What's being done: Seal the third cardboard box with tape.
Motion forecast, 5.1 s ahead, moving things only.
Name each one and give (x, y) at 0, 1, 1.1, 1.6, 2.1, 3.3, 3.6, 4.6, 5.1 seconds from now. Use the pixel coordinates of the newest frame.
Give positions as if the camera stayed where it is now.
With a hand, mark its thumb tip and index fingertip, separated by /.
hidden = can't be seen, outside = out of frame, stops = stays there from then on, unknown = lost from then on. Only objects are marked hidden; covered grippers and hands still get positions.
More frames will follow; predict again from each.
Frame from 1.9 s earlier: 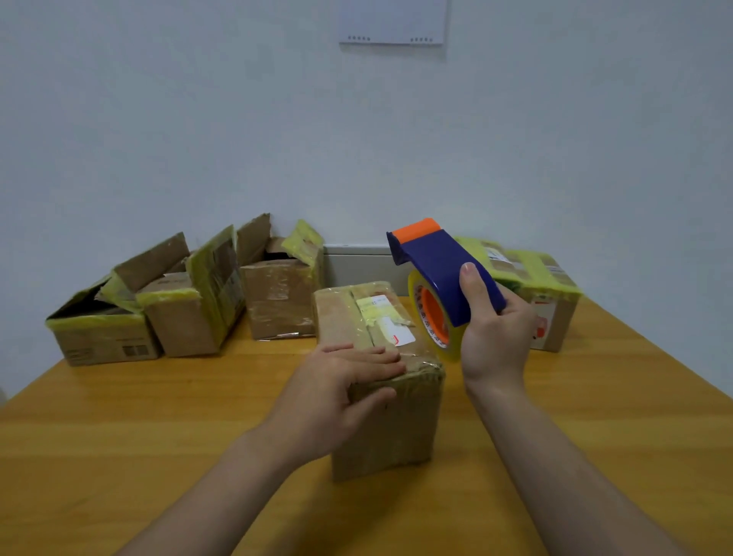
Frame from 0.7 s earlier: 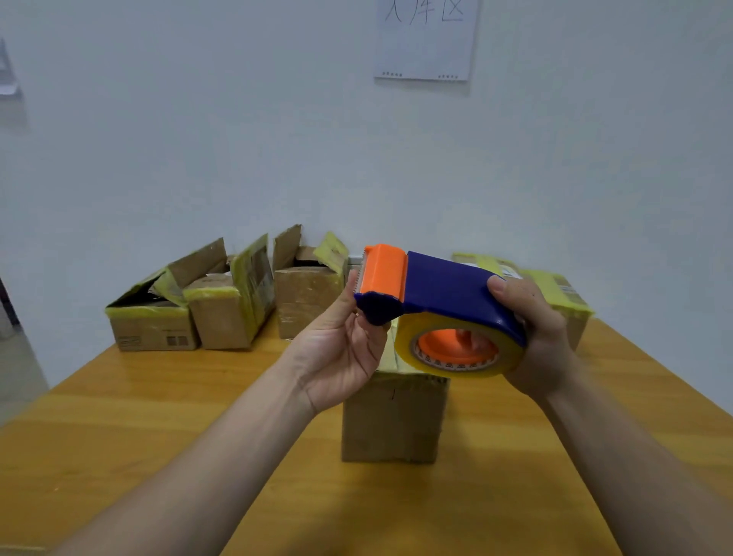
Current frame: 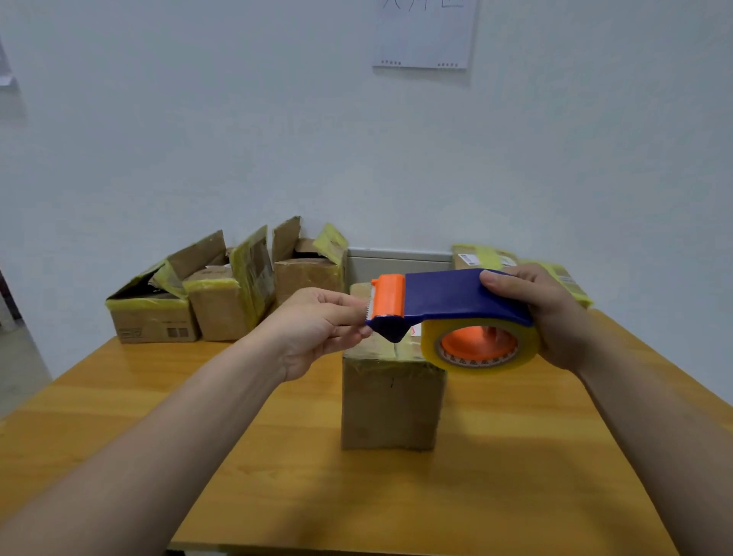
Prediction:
blue and orange tape dispenser: (460, 316) (487, 333) (482, 331) (479, 333) (482, 338) (525, 358) (524, 356) (538, 343) (531, 332)
brown cardboard box with white label: (393, 373) (393, 373) (393, 373) (393, 373) (391, 365) (404, 366) (405, 363) (409, 366) (408, 369)
left hand: (371, 317)/(376, 316) (359, 342)/(354, 348) (356, 345)/(352, 350) (322, 334)/(321, 325) (382, 332)/(376, 309) (426, 332)/(447, 323) (450, 343)/(447, 329) (467, 347)/(452, 349) (460, 345)/(458, 309)
right hand: (480, 274)/(466, 299) (471, 291)/(479, 317) (464, 293)/(471, 315) (448, 296)/(468, 314) (466, 298)/(483, 325) (528, 322)/(545, 349) (527, 321)/(533, 348) (529, 314)/(522, 328) (502, 303)/(517, 306)

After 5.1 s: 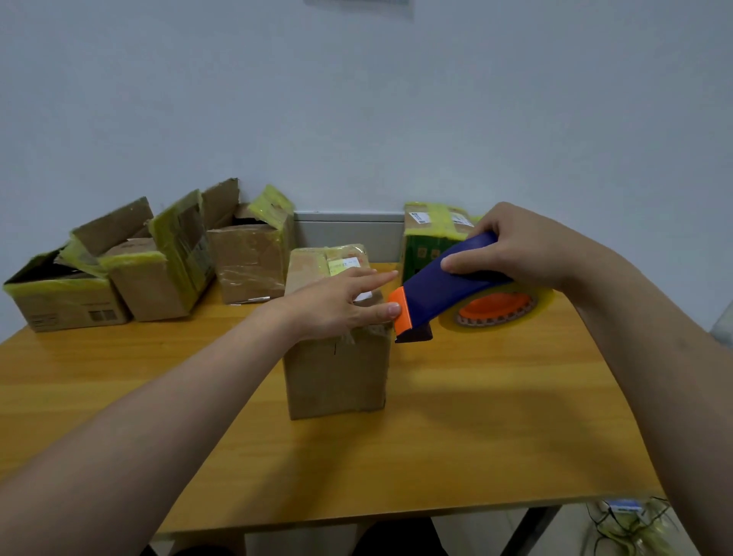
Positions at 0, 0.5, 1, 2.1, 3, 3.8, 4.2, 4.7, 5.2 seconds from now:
blue and orange tape dispenser: (467, 287) (428, 293) (427, 263) (323, 227) (343, 232) stops
brown cardboard box with white label: (336, 336) (335, 342) (332, 337) (306, 351) (322, 337) (321, 334) (326, 338) (321, 335) (307, 329)
left hand: (399, 306)/(400, 269) (401, 313)/(403, 291) (391, 306)/(387, 279) (292, 288)/(291, 277) (275, 267)/(283, 307) (323, 300)/(309, 323) (267, 281)/(284, 304) (291, 298)/(269, 283) (312, 320)/(276, 271)
right hand: (437, 259)/(455, 261) (401, 283)/(442, 265) (429, 238)/(458, 265) (349, 202)/(332, 219) (366, 208)/(359, 219) stops

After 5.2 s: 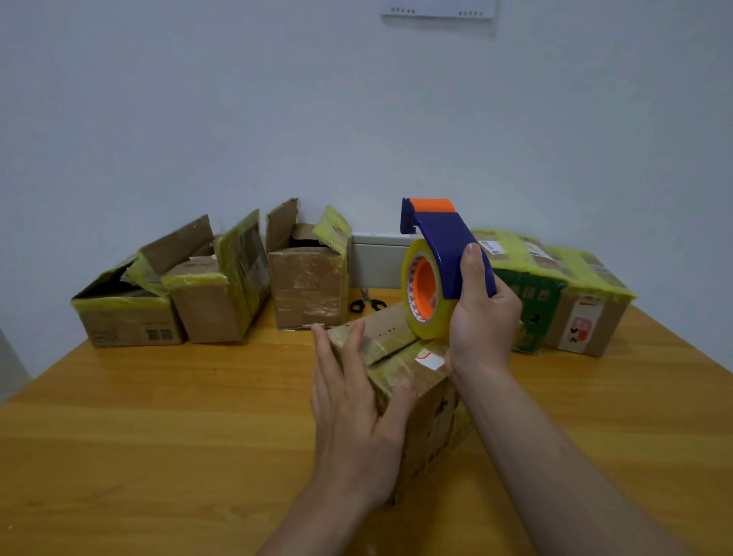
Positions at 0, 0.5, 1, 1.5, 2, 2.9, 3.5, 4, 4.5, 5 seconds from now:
blue and orange tape dispenser: (440, 266) (453, 255) (524, 259) (560, 277) (517, 297) (516, 302) (540, 312) (527, 331) (555, 360) (578, 370)
brown cardboard box with white label: (410, 392) (422, 392) (409, 382) (447, 398) (444, 398) (429, 405) stops
left hand: (409, 377)/(360, 311) (415, 390)/(397, 342) (499, 403)/(487, 334) (481, 410)/(469, 385) (430, 408)/(412, 330) (420, 245)/(420, 268) (400, 297)/(429, 284) (405, 319)/(408, 316) (399, 354)/(392, 353) (391, 375)/(384, 375)
right hand: (477, 247)/(456, 255) (503, 237)/(466, 249) (576, 234)/(536, 241) (621, 240)/(581, 245) (562, 251)/(525, 265) (556, 259)/(523, 287) (598, 249)/(537, 274) (560, 271)/(537, 312) (574, 300)/(533, 321) (569, 312)/(559, 347)

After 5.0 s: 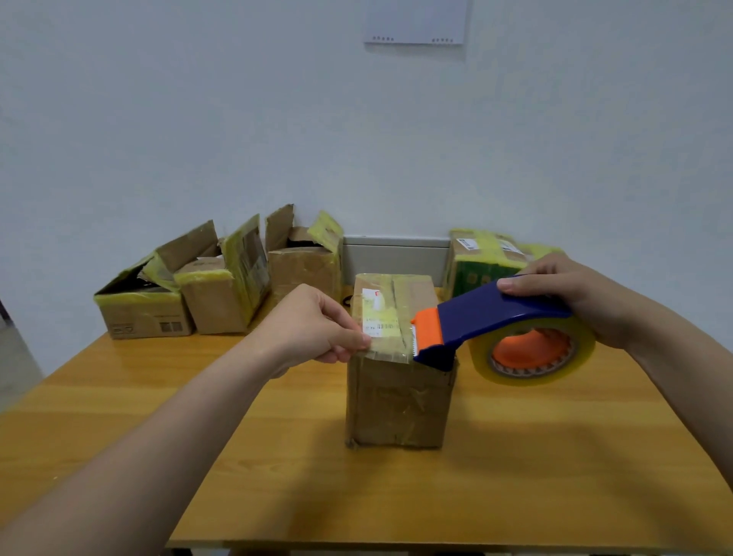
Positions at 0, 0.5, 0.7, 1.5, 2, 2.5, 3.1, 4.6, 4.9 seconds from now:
blue and orange tape dispenser: (511, 328) (506, 325) (504, 328) (508, 340) (561, 352) (520, 327) (514, 299) (400, 258) (398, 259)
brown cardboard box with white label: (399, 363) (399, 363) (399, 363) (399, 363) (401, 362) (401, 364) (402, 365) (392, 346) (392, 345)
left hand: (369, 342)/(363, 342) (371, 346)/(358, 347) (366, 353)/(347, 345) (404, 311)/(420, 311) (405, 319)/(420, 314) (415, 319)/(421, 313) (465, 340)/(434, 319) (362, 343)/(367, 324) (365, 342)/(367, 328)
right hand: (500, 281)/(500, 314) (483, 285)/(481, 303) (479, 286)/(482, 308) (502, 301)/(504, 330) (546, 314)/(540, 337) (491, 314)/(522, 308) (507, 264)/(541, 294) (429, 234)/(406, 243) (427, 235)/(404, 244)

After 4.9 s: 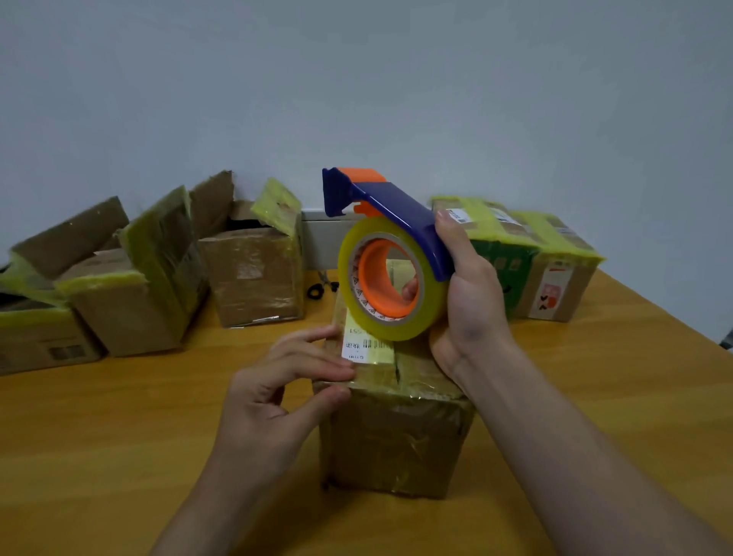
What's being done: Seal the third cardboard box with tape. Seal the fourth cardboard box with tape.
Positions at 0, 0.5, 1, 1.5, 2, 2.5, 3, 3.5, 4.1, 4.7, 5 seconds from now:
blue and orange tape dispenser: (389, 252) (390, 254) (395, 257) (456, 238) (514, 251) (532, 304) (493, 332) (484, 329) (402, 336) (367, 340) (379, 341)
brown cardboard box with white label: (392, 390) (407, 407) (420, 428) (440, 423) (442, 424) (460, 423) (434, 319) (420, 271) (411, 262) stops
cardboard box with yellow-taped flap: (250, 257) (250, 257) (250, 257) (250, 257) (250, 257) (250, 257) (250, 257) (250, 257) (250, 257) (257, 269) (239, 310)
left hand: (350, 388)/(349, 362) (390, 400)/(392, 367) (438, 405)/(440, 385) (455, 414)/(453, 393) (496, 392)/(460, 401) (429, 436)/(360, 347) (428, 347)/(365, 286) (411, 287)/(371, 249) (295, 215)/(256, 219) (297, 229)/(263, 256) (297, 273)/(250, 305)
right hand: (430, 214)/(398, 230) (432, 215)/(400, 234) (437, 216)/(406, 240) (514, 213)/(468, 228) (571, 236)/(528, 245) (579, 306)/(540, 308) (518, 334)/(494, 338) (504, 331)/(486, 333) (428, 333)/(404, 335) (392, 334)/(373, 330) (407, 326)/(385, 331)

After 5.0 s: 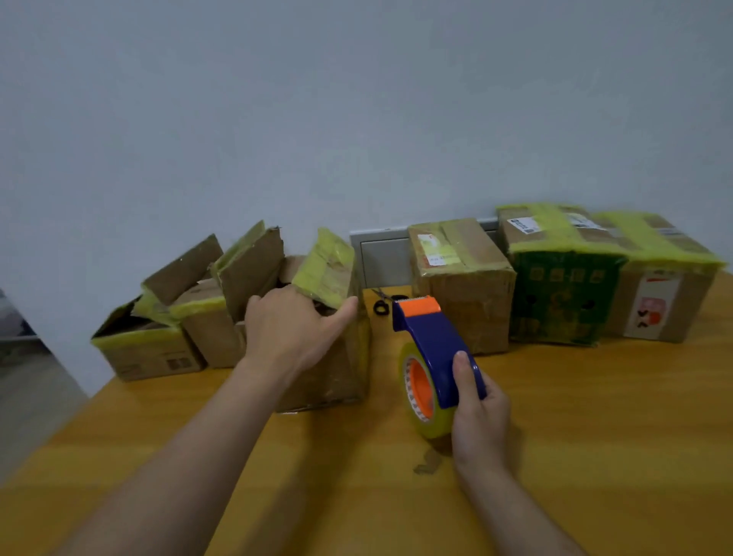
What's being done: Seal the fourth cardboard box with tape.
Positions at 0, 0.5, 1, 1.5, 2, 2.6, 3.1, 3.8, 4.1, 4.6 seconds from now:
blue and orange tape dispenser: (433, 362) (470, 396) (571, 404) (663, 361) (542, 299) (484, 302) (433, 311) (431, 310) (434, 306) (451, 291)
cardboard box with yellow-taped flap: (302, 330) (308, 403) (359, 416) (382, 444) (394, 462) (422, 462) (429, 450) stops
left hand: (352, 295)/(311, 326) (302, 373)/(288, 418) (281, 327)/(303, 352) (328, 378)/(341, 365) (328, 389)/(299, 301) (334, 404)/(370, 390) (329, 372)/(333, 374) (324, 351)/(326, 328) (324, 350)/(325, 326) (314, 368)/(292, 347)
right hand: (461, 348)/(440, 352) (507, 380)/(475, 389) (625, 386)/(587, 406) outside/(698, 358) (655, 222)/(562, 258) (498, 207)/(465, 247) (438, 238)/(436, 265) (419, 238)/(425, 281) (433, 228)/(417, 270) (456, 228)/(434, 266)

